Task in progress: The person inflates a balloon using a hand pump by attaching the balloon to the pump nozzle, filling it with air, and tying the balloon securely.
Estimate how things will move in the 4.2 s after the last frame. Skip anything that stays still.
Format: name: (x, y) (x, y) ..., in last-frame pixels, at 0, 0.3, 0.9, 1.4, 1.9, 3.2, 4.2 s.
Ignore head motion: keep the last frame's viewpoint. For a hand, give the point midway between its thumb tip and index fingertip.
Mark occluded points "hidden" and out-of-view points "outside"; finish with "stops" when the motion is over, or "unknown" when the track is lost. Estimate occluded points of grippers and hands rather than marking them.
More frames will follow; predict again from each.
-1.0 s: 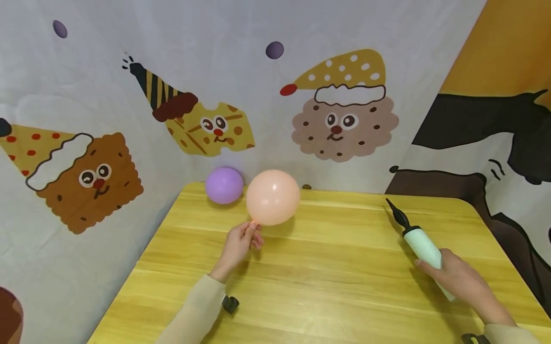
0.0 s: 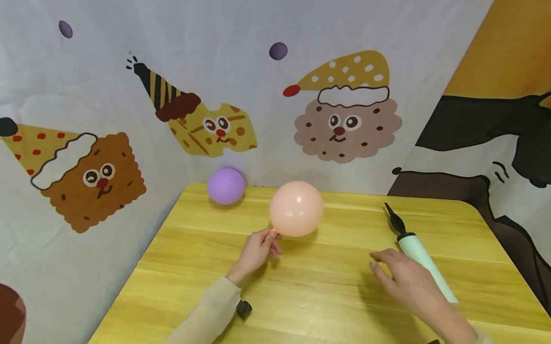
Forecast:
peach balloon: (296, 208) (306, 214) (311, 211) (315, 207) (338, 201) (304, 220) (265, 233)
left hand: (280, 237) (289, 242) (306, 253) (312, 252) (314, 255) (319, 252) (293, 248)
right hand: (373, 262) (323, 274) (303, 247) (305, 242) (322, 222) (313, 252) (307, 260)

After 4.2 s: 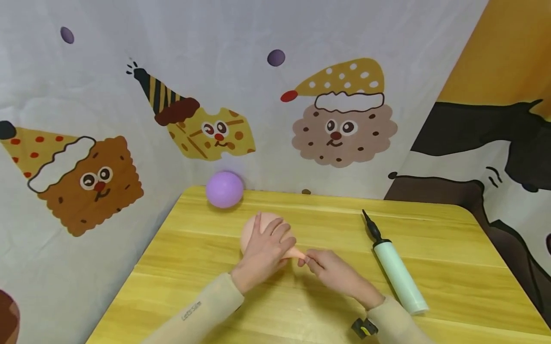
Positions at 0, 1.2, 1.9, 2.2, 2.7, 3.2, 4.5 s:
peach balloon: (263, 236) (256, 220) (264, 226) (252, 222) (261, 224) (297, 282) (293, 259)
left hand: (291, 252) (287, 236) (294, 250) (282, 235) (292, 235) (311, 254) (309, 224)
right hand: (304, 263) (299, 258) (320, 255) (332, 259) (344, 232) (337, 212) (315, 244)

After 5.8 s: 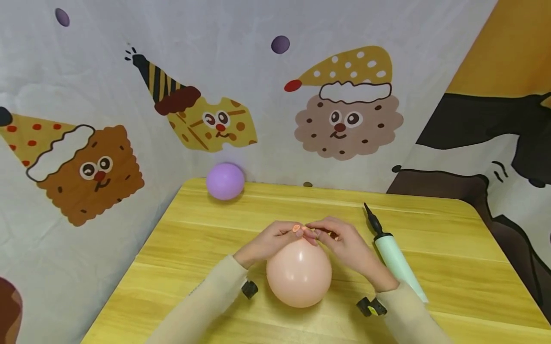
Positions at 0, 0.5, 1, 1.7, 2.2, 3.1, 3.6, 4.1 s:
peach balloon: (299, 273) (292, 281) (291, 283) (292, 287) (296, 297) (303, 280) (305, 273) (306, 275)
left hand: (312, 235) (308, 242) (306, 243) (306, 248) (310, 258) (323, 238) (318, 227) (316, 230)
right hand: (312, 230) (309, 240) (308, 243) (308, 247) (316, 257) (329, 242) (327, 239) (323, 231)

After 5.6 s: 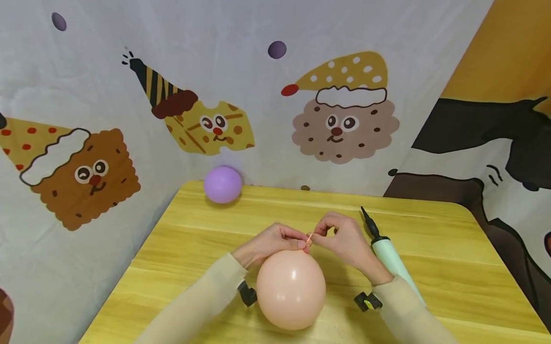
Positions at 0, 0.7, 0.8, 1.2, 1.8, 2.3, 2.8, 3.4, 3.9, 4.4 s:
peach balloon: (291, 290) (295, 288) (295, 286) (305, 273) (316, 256) (308, 237) (304, 247) (302, 258) (295, 250) (291, 239)
left hand: (311, 245) (312, 233) (312, 231) (310, 222) (298, 215) (316, 224) (316, 228) (314, 233) (302, 233) (296, 227)
right hand: (315, 238) (312, 236) (312, 235) (313, 228) (324, 219) (319, 222) (318, 227) (315, 232) (311, 233) (310, 232)

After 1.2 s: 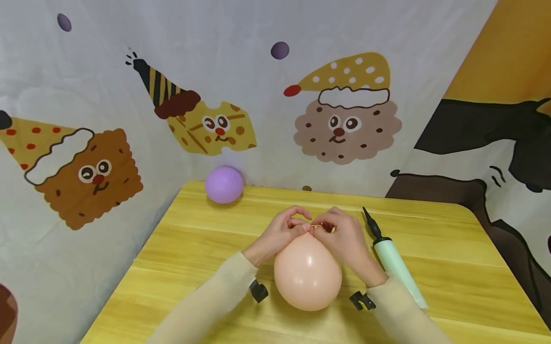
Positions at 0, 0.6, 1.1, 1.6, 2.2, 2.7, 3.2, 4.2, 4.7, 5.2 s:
peach balloon: (307, 273) (318, 256) (310, 237) (306, 248) (304, 258) (297, 250) (293, 239) (299, 242) (292, 230) (281, 204)
left hand: (312, 223) (300, 215) (318, 224) (318, 228) (316, 234) (304, 234) (298, 228) (284, 217) (268, 209) (250, 219)
right hand: (315, 229) (326, 220) (321, 223) (321, 227) (317, 232) (313, 233) (312, 232) (315, 236) (306, 230) (292, 208)

